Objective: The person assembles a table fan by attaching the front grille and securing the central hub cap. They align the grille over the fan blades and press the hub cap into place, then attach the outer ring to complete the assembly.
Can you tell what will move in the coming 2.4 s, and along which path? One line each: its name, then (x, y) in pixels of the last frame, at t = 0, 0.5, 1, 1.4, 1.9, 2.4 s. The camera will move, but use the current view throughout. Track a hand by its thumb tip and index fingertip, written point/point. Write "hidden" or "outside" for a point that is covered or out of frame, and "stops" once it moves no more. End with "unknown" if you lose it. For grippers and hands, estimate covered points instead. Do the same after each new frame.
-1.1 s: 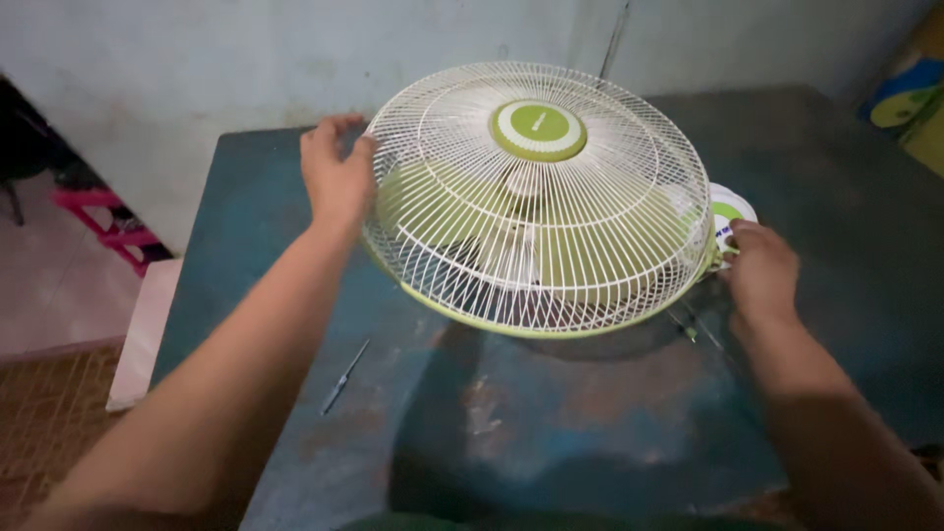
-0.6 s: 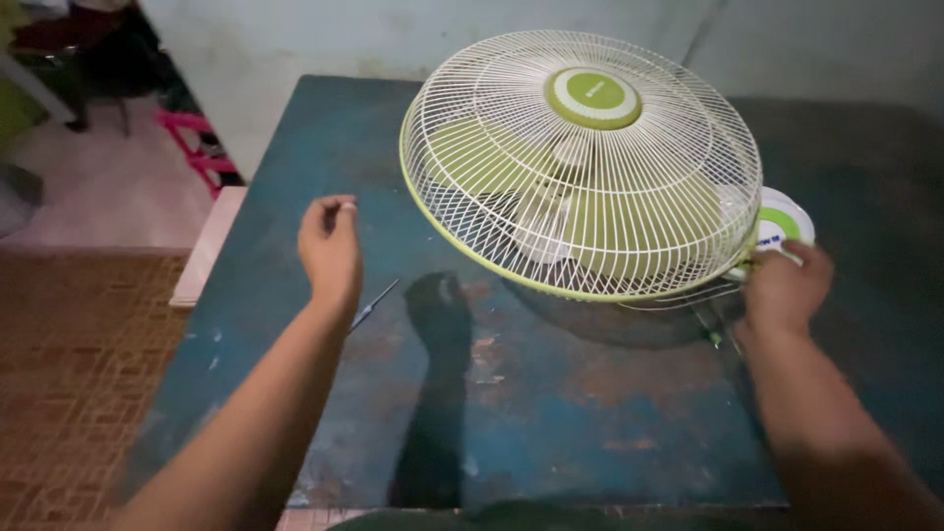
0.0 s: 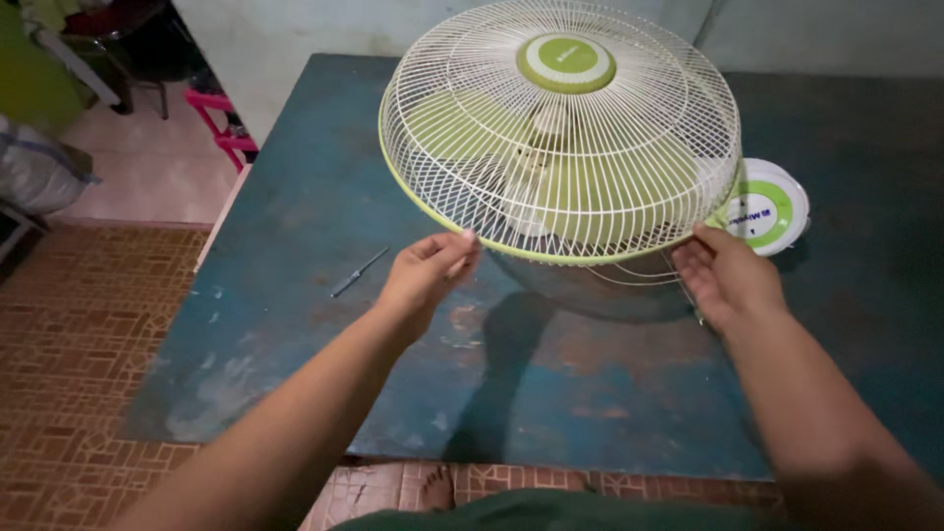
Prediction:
left hand: (465, 237)/(468, 247) (464, 233)/(466, 244) (464, 234)/(463, 246) (439, 215)/(440, 223) (445, 210)/(441, 218) (441, 209)/(433, 218)
right hand: (701, 231)/(696, 228) (698, 231)/(689, 234) (715, 214)/(710, 216) (728, 184)/(727, 186) (729, 186)/(729, 187) (735, 189)/(725, 189)

